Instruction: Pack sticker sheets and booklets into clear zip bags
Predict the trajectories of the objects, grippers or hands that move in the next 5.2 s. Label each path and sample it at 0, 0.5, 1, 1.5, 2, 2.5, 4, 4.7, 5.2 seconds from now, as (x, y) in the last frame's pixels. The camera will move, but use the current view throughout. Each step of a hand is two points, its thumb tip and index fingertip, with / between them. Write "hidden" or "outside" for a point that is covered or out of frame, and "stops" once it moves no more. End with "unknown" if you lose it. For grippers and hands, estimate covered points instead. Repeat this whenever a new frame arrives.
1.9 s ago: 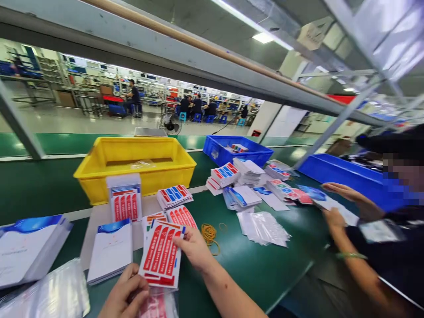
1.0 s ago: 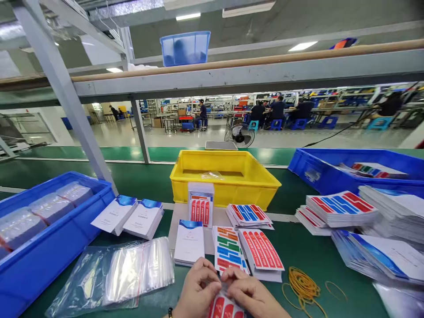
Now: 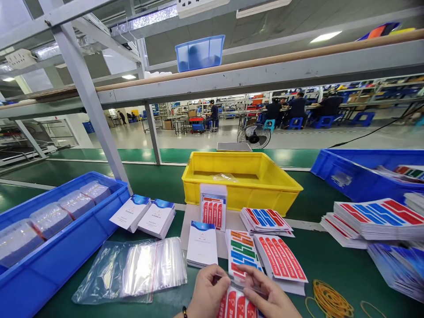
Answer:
red sticker sheet and booklet set: (237, 306) outside outside outside outside outside stops
clear zip bag: (237, 303) outside outside outside outside outside hidden hidden hidden
clear zip bag: hidden hidden hidden hidden hidden hidden (235, 314) outside outside
left hand: (229, 280)/(227, 285) (235, 285)/(232, 292) (235, 282)/(230, 290) (231, 273)/(223, 280) outside/(258, 295) outside (235, 289)/(231, 304) (230, 274)/(229, 297) (238, 292)/(231, 304)
right hand: (242, 288)/(233, 271) (238, 285)/(243, 295) (244, 284)/(247, 293) (250, 278)/(255, 290) (246, 278)/(242, 284) (251, 275)/(244, 275) (237, 289)/(227, 272) (240, 302)/(224, 275) (236, 291)/(244, 311)

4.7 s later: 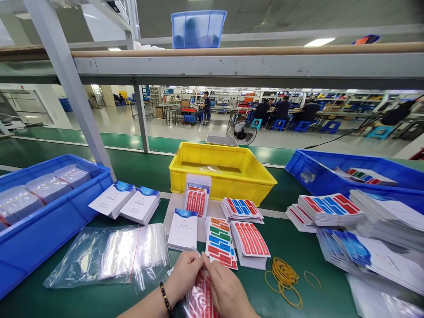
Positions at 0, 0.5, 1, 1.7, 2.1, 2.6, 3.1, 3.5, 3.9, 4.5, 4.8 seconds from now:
clear zip bag: (199, 292) (204, 297) (209, 299) (209, 296) (209, 299) (206, 311) (212, 310) stops
white and blue booklet: (184, 228) (184, 228) (184, 228) (184, 228) (184, 228) (183, 229) (202, 259) (221, 304) (213, 296) (192, 270) (194, 264)
multicolour sticker sheet: (221, 242) (221, 242) (221, 242) (221, 242) (221, 242) (221, 242) (221, 242) (221, 242) (218, 235) (206, 254) (209, 274)
left hand: (206, 255)/(204, 274) (211, 270)/(204, 280) (211, 274)/(202, 283) (204, 258)/(205, 262) (204, 280)/(205, 286) (215, 312)/(214, 317) (195, 247)/(211, 255) (212, 315)/(223, 317) (209, 277)/(218, 289) (201, 247)/(209, 249) (206, 251)/(211, 256)
right hand: (212, 277)/(201, 256) (210, 269)/(215, 285) (222, 261)/(224, 273) (220, 270)/(212, 271) (224, 268)/(227, 279) (189, 248)/(184, 242) (223, 260)/(217, 266) (210, 253)/(208, 234) (221, 236)/(216, 235) (198, 278)/(194, 269) (236, 239)/(230, 231)

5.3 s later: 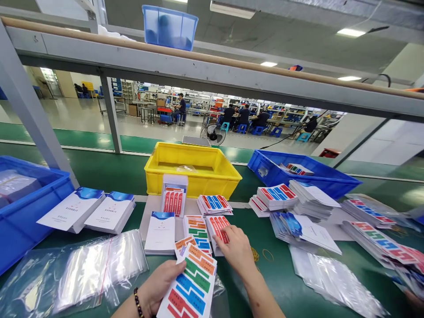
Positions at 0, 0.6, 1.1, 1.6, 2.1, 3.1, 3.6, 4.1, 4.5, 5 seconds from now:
multicolour sticker sheet: (190, 285) (195, 299) (189, 291) (182, 289) (184, 297) hidden hidden hidden hidden hidden
red sticker sheet: (219, 229) (221, 230) (222, 227) (183, 259) (184, 266) (210, 237) (202, 251) (186, 310) (190, 309) (189, 305)
left hand: (190, 262)/(199, 272) (199, 288)/(203, 291) (194, 271)/(197, 276) (173, 244)/(178, 252) (184, 253)/(187, 255) (189, 277)/(191, 281) (191, 277)/(192, 279) (189, 264)/(187, 271) (190, 263)/(182, 268) (188, 262)/(182, 264)
right hand: (218, 233)/(222, 232) (224, 229)/(231, 232) (231, 226)/(234, 229) (193, 260)/(191, 260) (198, 255)/(195, 252) (223, 233)/(224, 232) (215, 238)/(216, 236) (195, 268)/(194, 276) (195, 271)/(191, 260) (196, 261)/(200, 267)

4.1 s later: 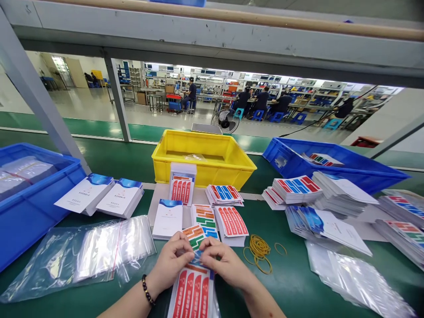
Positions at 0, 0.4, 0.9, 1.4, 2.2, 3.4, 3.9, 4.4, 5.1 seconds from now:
clear zip bag: hidden hidden hidden hidden hidden hidden (113, 249) (194, 274) (183, 275)
left hand: (196, 253)/(193, 259) (197, 252)/(188, 256) (195, 251)/(188, 251) (190, 244)/(183, 251) (194, 258)/(192, 264) (162, 244)/(162, 250) (151, 245)/(153, 249) (204, 265)/(199, 276) (195, 255)/(188, 267)
right hand: (201, 257)/(200, 263) (202, 259)/(197, 248) (202, 250)/(207, 255) (203, 249)/(208, 254) (202, 252)/(204, 255) (219, 232)/(218, 230) (196, 257)/(189, 252) (199, 253)/(191, 241) (197, 254)/(202, 268)

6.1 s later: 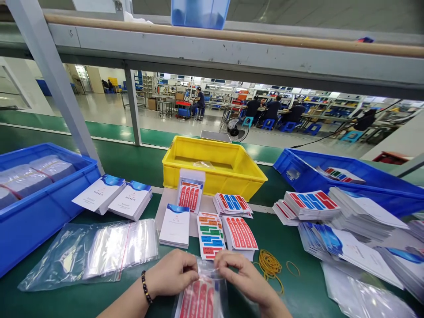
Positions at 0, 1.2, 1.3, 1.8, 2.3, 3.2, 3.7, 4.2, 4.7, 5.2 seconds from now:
clear zip bag: (201, 291) hidden hidden (227, 293) stops
white and blue booklet: (175, 224) (207, 285) (212, 292) (205, 278) (212, 300) (200, 271) (181, 268) hidden hidden hidden
multicolour sticker sheet: (211, 236) (211, 236) (211, 235) (213, 227) (210, 234) (235, 233) (198, 258) (200, 265) stops
left hand: (196, 277)/(193, 283) (200, 292)/(210, 295) (202, 305)/(211, 310) (203, 270)/(211, 274) (205, 315)/(206, 317) (196, 246)/(207, 255) (193, 241)/(204, 246) (197, 245)/(203, 251) stops
right hand: (217, 268)/(221, 278) (224, 253)/(213, 237) (224, 258)/(210, 238) (224, 242)/(218, 239) (213, 256)/(212, 245) (247, 250)/(243, 241) (210, 277)/(203, 271) (246, 234)/(253, 232) (248, 232)/(254, 238) (249, 242)/(247, 239)

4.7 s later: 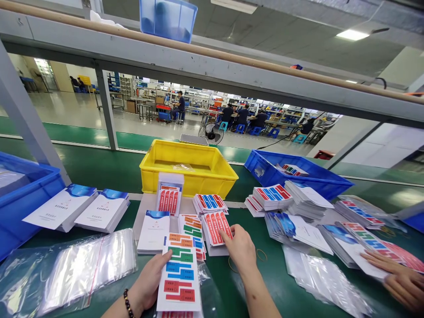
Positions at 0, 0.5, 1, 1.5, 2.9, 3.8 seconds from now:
clear zip bag: (206, 293) (206, 293) (206, 293) (206, 293) (182, 302) (180, 299)
multicolour sticker sheet: (180, 271) (179, 270) (179, 270) (180, 272) (209, 223) (180, 277)
red sticker sheet: (217, 228) (217, 232) (215, 230) (193, 242) (198, 247) (179, 304)
left hand: (177, 250)/(183, 257) (177, 250)/(183, 258) (177, 250)/(182, 257) (171, 244)/(184, 251) (183, 273)/(184, 281) (182, 261)/(175, 267)
right hand: (224, 229)/(229, 234) (225, 238)/(223, 236) (215, 245)/(214, 243) (206, 258)/(198, 248) (210, 238)/(207, 230) (189, 270)/(184, 259)

